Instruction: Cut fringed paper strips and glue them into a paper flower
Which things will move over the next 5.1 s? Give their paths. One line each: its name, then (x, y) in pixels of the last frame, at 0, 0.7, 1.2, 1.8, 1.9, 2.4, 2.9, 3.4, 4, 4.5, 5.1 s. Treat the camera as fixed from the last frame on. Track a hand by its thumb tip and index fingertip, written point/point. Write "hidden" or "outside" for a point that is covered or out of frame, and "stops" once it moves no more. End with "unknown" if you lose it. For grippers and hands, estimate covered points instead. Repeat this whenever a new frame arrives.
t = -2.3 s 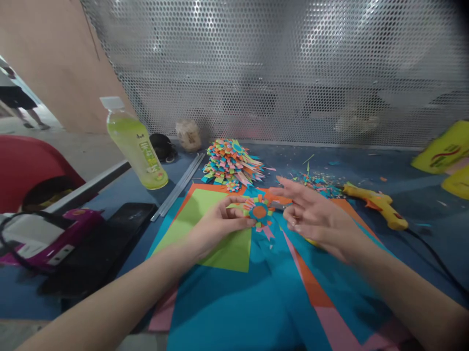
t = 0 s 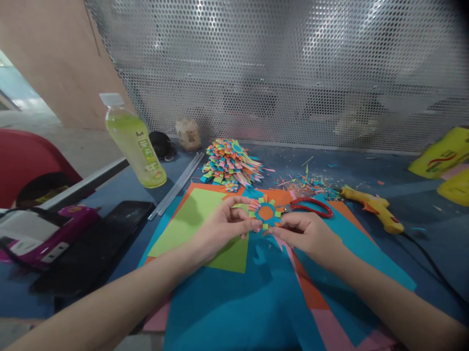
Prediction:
multicolored paper flower: (266, 213) (243, 188) (229, 181) (226, 180) (228, 186) (243, 200) (248, 195) (239, 195) stops
red and yellow handled scissors: (297, 208) (297, 208) (297, 208) (297, 208) (297, 208) (297, 208) (294, 213) (294, 211) (286, 194) (290, 213) (295, 217)
pink paper strip: (256, 224) (256, 224) (256, 224) (256, 224) (256, 224) (256, 224) (256, 224) (253, 219) (246, 220) (263, 234) (267, 245)
left hand: (264, 224)/(253, 206) (243, 199)/(229, 191) (231, 188)/(218, 184) (228, 187)/(217, 186) (229, 189)/(220, 187) (236, 202)/(229, 183) (256, 232)/(266, 200) (254, 219)/(262, 211) (253, 208)/(255, 220) (265, 233)/(259, 222) (269, 247)/(261, 215)
right hand: (269, 229)/(287, 241) (283, 225)/(272, 216) (278, 236)/(269, 239) outside outside (296, 260)/(293, 263) (300, 222)/(303, 214) (325, 221)/(315, 210) (301, 208)/(304, 201) (266, 230)/(284, 227) (268, 244)/(287, 230)

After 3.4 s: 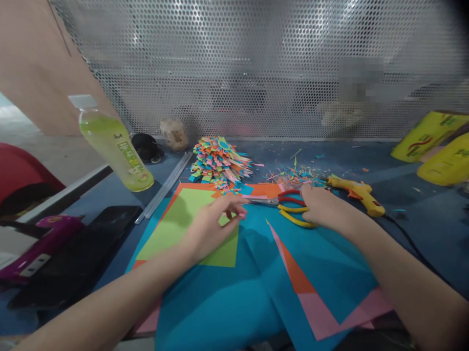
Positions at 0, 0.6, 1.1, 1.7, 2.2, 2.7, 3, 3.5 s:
red and yellow handled scissors: (283, 204) (273, 188) (274, 206) (278, 210) (289, 199) (286, 201) (285, 202) (270, 215)
pink paper strip: (241, 214) (233, 216) (251, 229) (254, 239) (251, 225) (251, 225) (232, 204) (210, 195)
left hand: (241, 214)/(249, 206) (238, 204)/(242, 216) (252, 228)/(246, 217) (255, 241)/(247, 210) (246, 221)/(239, 199) (250, 228)/(245, 202) (236, 208)/(227, 196) (209, 197)/(196, 190)
right hand: (313, 211)/(304, 201) (288, 200)/(291, 193) (253, 224)/(271, 220) (255, 238)/(273, 223) (255, 226)/(277, 215) (254, 227)/(275, 217) (259, 223)/(272, 217) (257, 232)/(271, 231)

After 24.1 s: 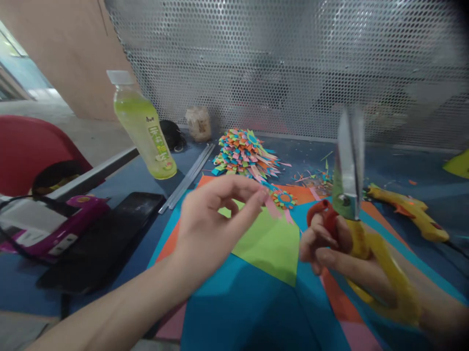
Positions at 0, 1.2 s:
red and yellow handled scissors: (352, 216) (323, 233)
pink paper strip: (272, 206) (280, 214)
left hand: (263, 195)/(266, 198) (271, 206)/(275, 210)
right hand: (304, 251)/(320, 251) (304, 242)/(322, 239)

